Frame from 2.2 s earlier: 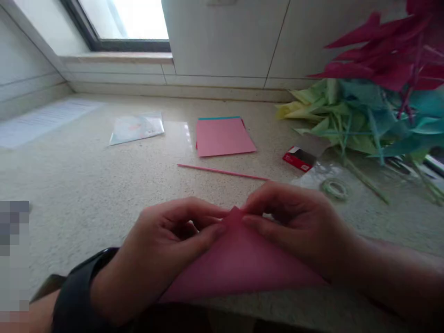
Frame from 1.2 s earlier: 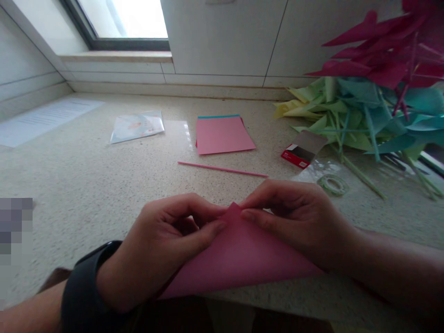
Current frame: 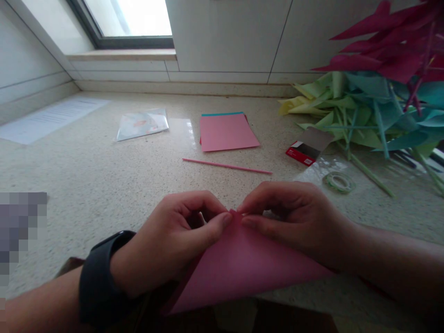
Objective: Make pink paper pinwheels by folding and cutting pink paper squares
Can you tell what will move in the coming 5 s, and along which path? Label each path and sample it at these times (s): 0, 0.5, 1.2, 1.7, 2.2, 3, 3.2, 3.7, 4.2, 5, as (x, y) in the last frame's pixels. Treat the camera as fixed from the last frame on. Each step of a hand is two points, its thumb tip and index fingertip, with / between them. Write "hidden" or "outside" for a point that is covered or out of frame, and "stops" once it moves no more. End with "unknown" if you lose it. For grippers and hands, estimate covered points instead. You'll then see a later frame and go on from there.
folded pink paper sheet: (243, 265) (242, 268) (234, 224) (244, 205) (240, 202) (233, 202) (232, 208) (232, 205) stops
left hand: (235, 215)/(231, 229) (235, 219)/(231, 231) (214, 186)/(206, 206) (214, 178)/(214, 200) (205, 181)/(206, 199) (200, 183)/(200, 195) (200, 183)/(201, 196) (201, 186)/(201, 196) (198, 186)/(198, 195) (196, 180)/(194, 193)
right hand: (241, 220)/(239, 220) (240, 222)/(235, 222) (295, 129)/(261, 165) (253, 208)/(234, 193) (266, 173)/(250, 174) (288, 154)/(279, 163) (288, 152)/(281, 161) (293, 148)/(287, 159) (299, 148)/(298, 160) (291, 150)/(276, 170)

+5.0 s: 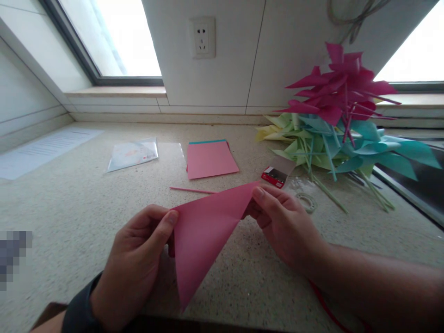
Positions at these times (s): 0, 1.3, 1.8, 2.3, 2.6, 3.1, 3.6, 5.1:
folded pink paper sheet: (205, 233) (215, 238) (227, 267) (217, 274) (208, 276) (203, 261) (200, 259) (198, 255)
left hand: (178, 213)/(176, 223) (180, 213)/(182, 226) (179, 245)/(181, 259) (169, 256)/(170, 266) (164, 247)/(165, 258) (166, 241)/(162, 255) (165, 236)/(162, 250) (165, 229)/(161, 238)
right hand: (250, 186)/(242, 200) (231, 256)/(224, 253) (224, 307)/(212, 289) outside/(201, 330) outside outside outside outside

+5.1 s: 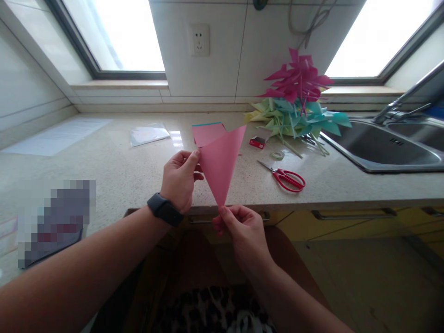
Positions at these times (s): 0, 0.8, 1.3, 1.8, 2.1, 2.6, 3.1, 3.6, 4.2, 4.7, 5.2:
folded pink paper sheet: (221, 161) (219, 179) (218, 180) (221, 179) (226, 174) (224, 178) (224, 180) (229, 190) (258, 231) (244, 252) (244, 258)
left hand: (203, 151)/(199, 159) (214, 161)/(210, 169) (208, 165)/(205, 174) (213, 163)/(208, 156) (218, 200)/(223, 189) (213, 217)/(218, 196) (213, 216)/(218, 195) (204, 208)/(213, 205) (234, 227)/(232, 233) (240, 232)/(238, 236) (240, 236)/(237, 240)
right hand: (218, 205)/(219, 217) (227, 213)/(217, 186) (224, 222)/(214, 188) (224, 222)/(214, 187) (219, 221)/(216, 187) (232, 216)/(225, 183) (252, 209)/(249, 179) (264, 207)/(256, 192) (277, 200)/(269, 203) (248, 226)/(244, 232) (251, 221)/(251, 232)

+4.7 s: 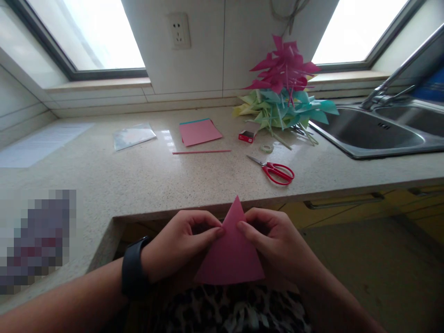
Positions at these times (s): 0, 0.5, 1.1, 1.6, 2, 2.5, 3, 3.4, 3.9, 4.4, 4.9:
folded pink paper sheet: (232, 252) (232, 257) (233, 268) (233, 265) (220, 223) (231, 217) (229, 219) (226, 225) (231, 232) (231, 232) (231, 229)
left hand: (227, 231)/(226, 235) (228, 235)/(226, 239) (230, 243)/(228, 250) (230, 242)/(226, 249) (214, 206)/(214, 213) (220, 216)/(220, 222) (214, 209)/(215, 219) (211, 204)/(207, 213) (208, 202)/(206, 208) (203, 198)/(206, 202) (200, 194)/(197, 196)
right hand: (236, 224)/(232, 231) (239, 219)/(239, 230) (235, 216)/(233, 226) (238, 209)/(239, 224) (239, 221)/(239, 225) (253, 208)/(249, 211) (252, 208)/(248, 212) (250, 214)/(250, 221) (251, 217)/(253, 228) (252, 216)/(254, 228) (254, 219)/(256, 230)

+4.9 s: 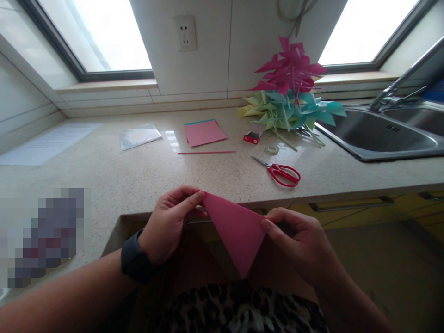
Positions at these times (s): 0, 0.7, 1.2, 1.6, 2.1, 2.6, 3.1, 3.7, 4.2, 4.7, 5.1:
folded pink paper sheet: (237, 229) (234, 231) (236, 231) (246, 157) (224, 185) (225, 186) (224, 188) (220, 189) (222, 189) stops
left hand: (207, 195)/(204, 196) (201, 193)/(200, 195) (196, 185)/(193, 187) (156, 175)/(157, 166) (213, 213)/(215, 188) (206, 210)/(214, 190) (208, 210)/(213, 191) (205, 213)/(216, 192) (201, 215)/(216, 193) (200, 213)/(215, 192) (204, 212)/(215, 194)
right hand: (260, 220)/(262, 231) (260, 224)/(263, 236) (260, 220)/(265, 233) (262, 190)/(249, 185) (234, 205)/(228, 201) (244, 210)/(231, 199) (238, 209)/(227, 197) (223, 203)/(215, 182) (222, 193)/(225, 175) (248, 185)/(245, 168) (249, 188)/(245, 166)

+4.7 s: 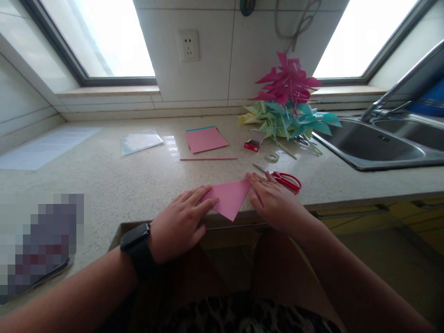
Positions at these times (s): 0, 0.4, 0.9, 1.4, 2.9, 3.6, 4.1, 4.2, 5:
folded pink paper sheet: (227, 197) (227, 197) (221, 200) (224, 199) (242, 217) (241, 230) (240, 242) (240, 242) (239, 226)
left hand: (203, 222)/(218, 200) (207, 220)/(218, 201) (204, 218)/(213, 201) (200, 217)/(197, 200) (227, 221)/(229, 225) (223, 215)/(223, 224) (230, 226)/(232, 231) (230, 229)/(232, 232) (232, 242)/(232, 241)
right hand: (251, 193)/(247, 175) (252, 196)/(247, 173) (227, 202)/(228, 184) (249, 199)/(247, 181) (249, 234)/(240, 225) (257, 253)/(245, 242) (248, 257)/(233, 251) (247, 260)/(232, 251) (252, 243)/(249, 239)

